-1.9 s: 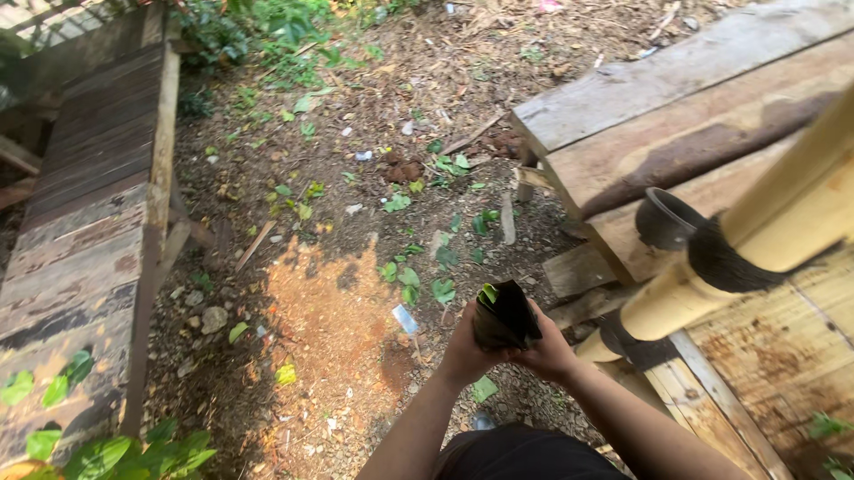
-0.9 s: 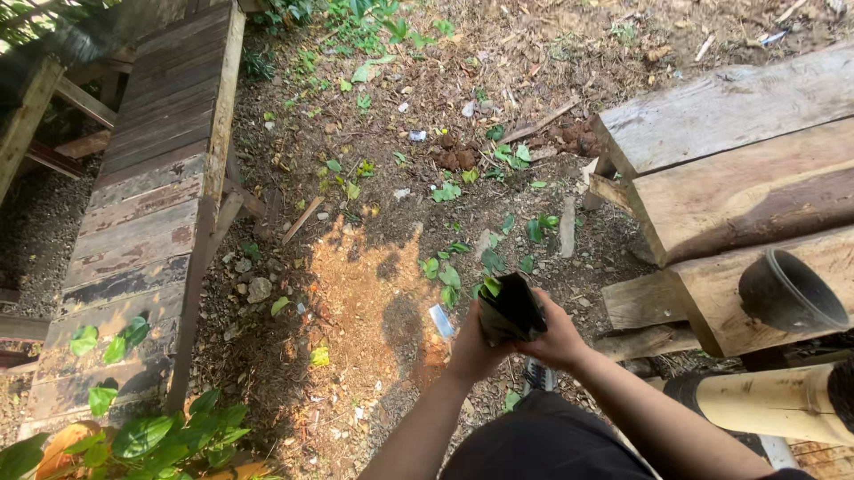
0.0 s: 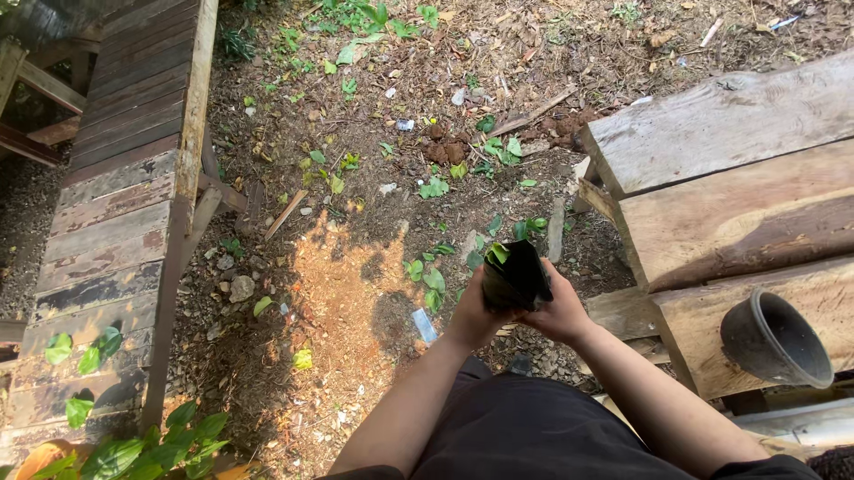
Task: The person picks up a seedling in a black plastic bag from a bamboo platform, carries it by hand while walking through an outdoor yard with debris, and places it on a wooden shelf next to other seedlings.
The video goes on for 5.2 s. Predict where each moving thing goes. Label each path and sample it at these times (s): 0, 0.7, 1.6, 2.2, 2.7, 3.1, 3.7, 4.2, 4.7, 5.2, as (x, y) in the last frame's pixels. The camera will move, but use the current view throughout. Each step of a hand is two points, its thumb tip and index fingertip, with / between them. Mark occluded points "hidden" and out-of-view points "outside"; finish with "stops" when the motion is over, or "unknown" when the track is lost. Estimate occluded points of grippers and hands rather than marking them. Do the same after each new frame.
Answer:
seedling in black plastic bag: (515, 277) (504, 217) (458, 142) (475, 87) (484, 45) (492, 19) outside outside outside outside
left hand: (523, 310)/(505, 267) (507, 243)/(494, 210) (458, 173)/(447, 122) (474, 114)/(465, 75) (487, 70)/(477, 35) (488, 39)/(486, 10) outside outside outside outside
right hand: (505, 313)/(520, 264) (489, 244)/(507, 207) (448, 179)/(461, 126) (464, 121)/(471, 82) (476, 77)/(488, 35) (478, 49)/(487, 9) (483, 14)/outside outside outside outside

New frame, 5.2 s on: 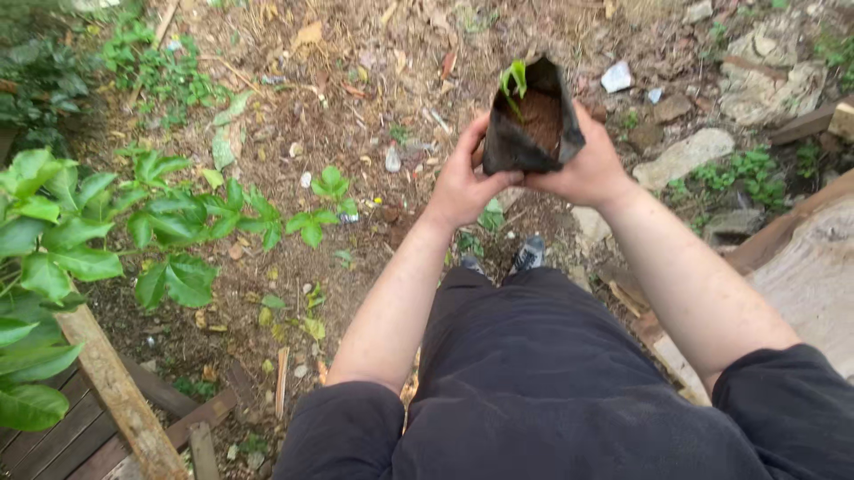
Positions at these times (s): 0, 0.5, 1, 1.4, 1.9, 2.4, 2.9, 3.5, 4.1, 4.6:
seedling in black plastic bag: (532, 119) (550, 127) (527, 32) outside outside outside outside outside outside outside
left hand: (520, 175)/(498, 110) (533, 175)/(523, 118) (504, 72)/(507, 18) outside outside outside outside outside outside outside
right hand: (514, 181)/(532, 102) (535, 176)/(554, 108) (505, 76)/(536, 14) outside outside outside outside outside outside outside

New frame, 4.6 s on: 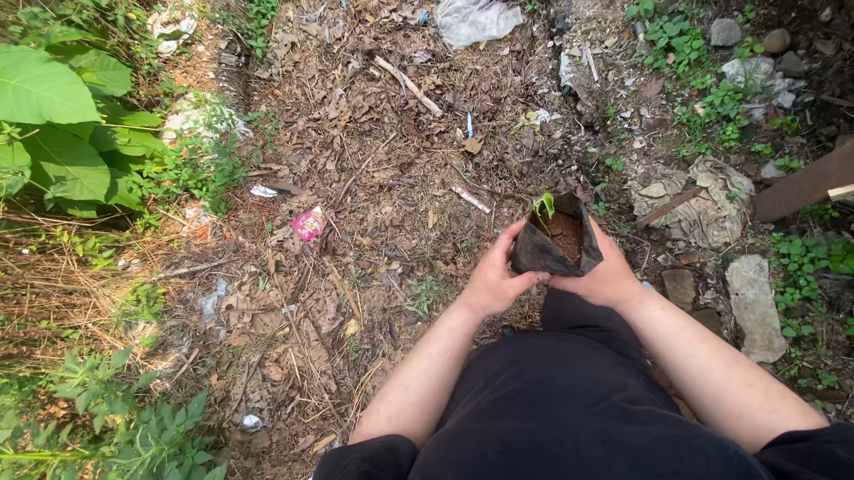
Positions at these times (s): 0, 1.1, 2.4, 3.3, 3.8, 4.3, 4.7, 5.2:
seedling in black plastic bag: (554, 237) (570, 84) outside outside outside outside outside outside
left hand: (544, 276)/(530, 222) (565, 116)/(551, 79) (536, 7)/outside outside outside outside outside outside
right hand: (546, 280)/(561, 212) (568, 118)/(574, 72) (539, 7)/outside outside outside outside outside outside

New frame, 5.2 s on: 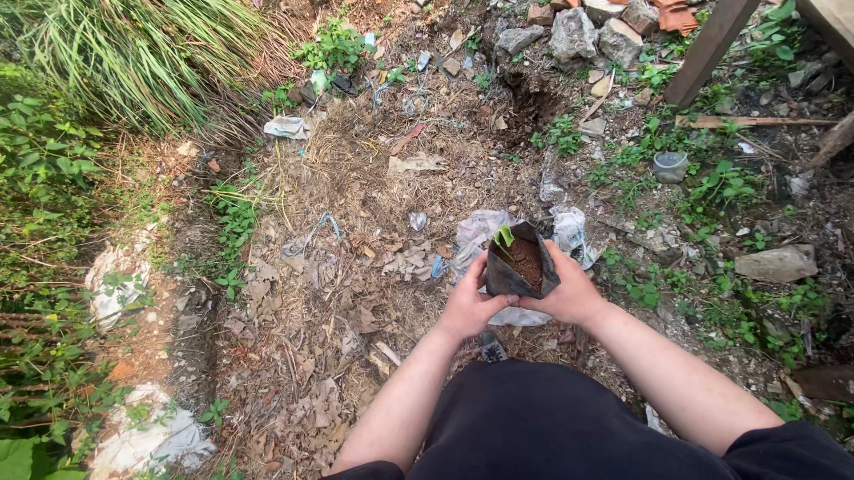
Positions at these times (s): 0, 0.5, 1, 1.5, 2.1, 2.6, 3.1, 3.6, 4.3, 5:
seedling in black plastic bag: (520, 261) (473, 222) (458, 182) (435, 93) (440, 53) outside outside outside outside outside
left hand: (513, 300)/(499, 253) (467, 252)/(456, 208) (452, 211)/(442, 173) (432, 121)/(423, 88) (430, 80)/(432, 52) (430, 23)/outside outside outside outside outside
right hand: (515, 302)/(527, 248) (466, 257)/(479, 212) (452, 213)/(461, 170) (431, 120)/(436, 79) (431, 78)/(441, 42) (430, 20)/outside outside outside outside outside

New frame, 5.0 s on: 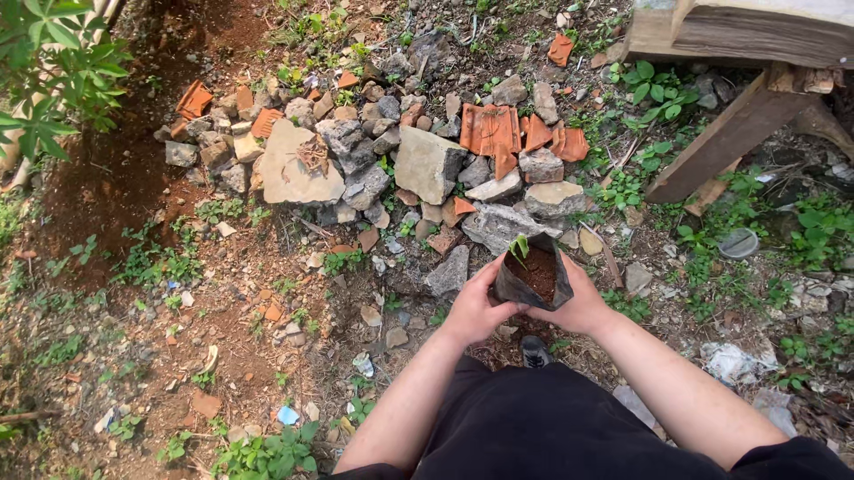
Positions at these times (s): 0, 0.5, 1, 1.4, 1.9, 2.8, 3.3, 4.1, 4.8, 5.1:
seedling in black plastic bag: (532, 272) (473, 203) (462, 228) (462, 226) (467, 219) (469, 223) (462, 210) (467, 205) (525, 232) (540, 235)
left hand: (526, 310)/(515, 252) (451, 240)/(450, 189) (442, 260)/(445, 213) (443, 252)/(448, 209) (443, 247)/(449, 202) (447, 249)/(454, 205) (442, 235)/(447, 193) (442, 236)/(447, 187) (506, 262)/(506, 219) (519, 266)/(518, 220)
right hand: (524, 311)/(534, 251) (450, 244)/(471, 190) (444, 263)/(463, 213) (442, 254)/(462, 208) (446, 252)/(470, 204) (445, 253)/(470, 207) (441, 238)/(465, 194) (441, 237)/(466, 188) (509, 267)/(530, 211) (524, 271)/(547, 219)

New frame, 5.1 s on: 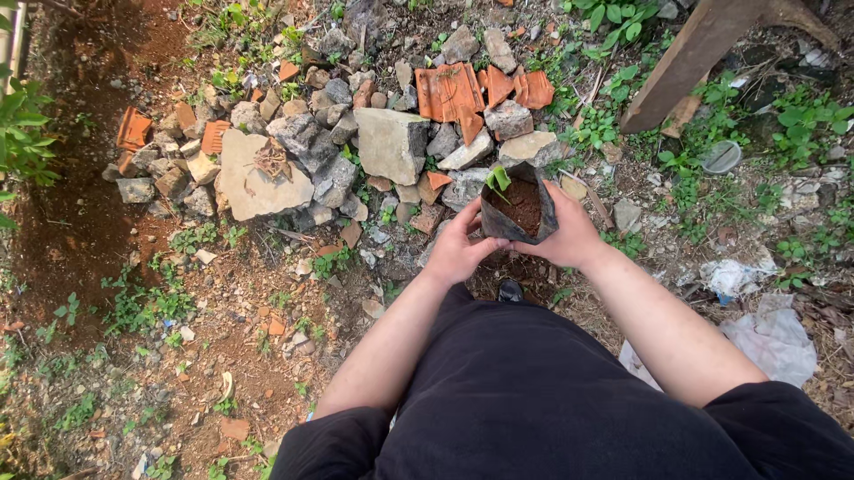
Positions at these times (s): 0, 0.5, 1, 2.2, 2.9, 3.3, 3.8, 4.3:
seedling in black plastic bag: (518, 205) (510, 203) (478, 175) outside outside outside outside outside
left hand: (502, 241)/(492, 194) (501, 240)/(486, 194) (468, 211)/(458, 168) outside outside outside outside outside
right hand: (508, 247)/(520, 188) (505, 244)/(510, 185) (472, 211)/(474, 154) outside outside outside outside outside

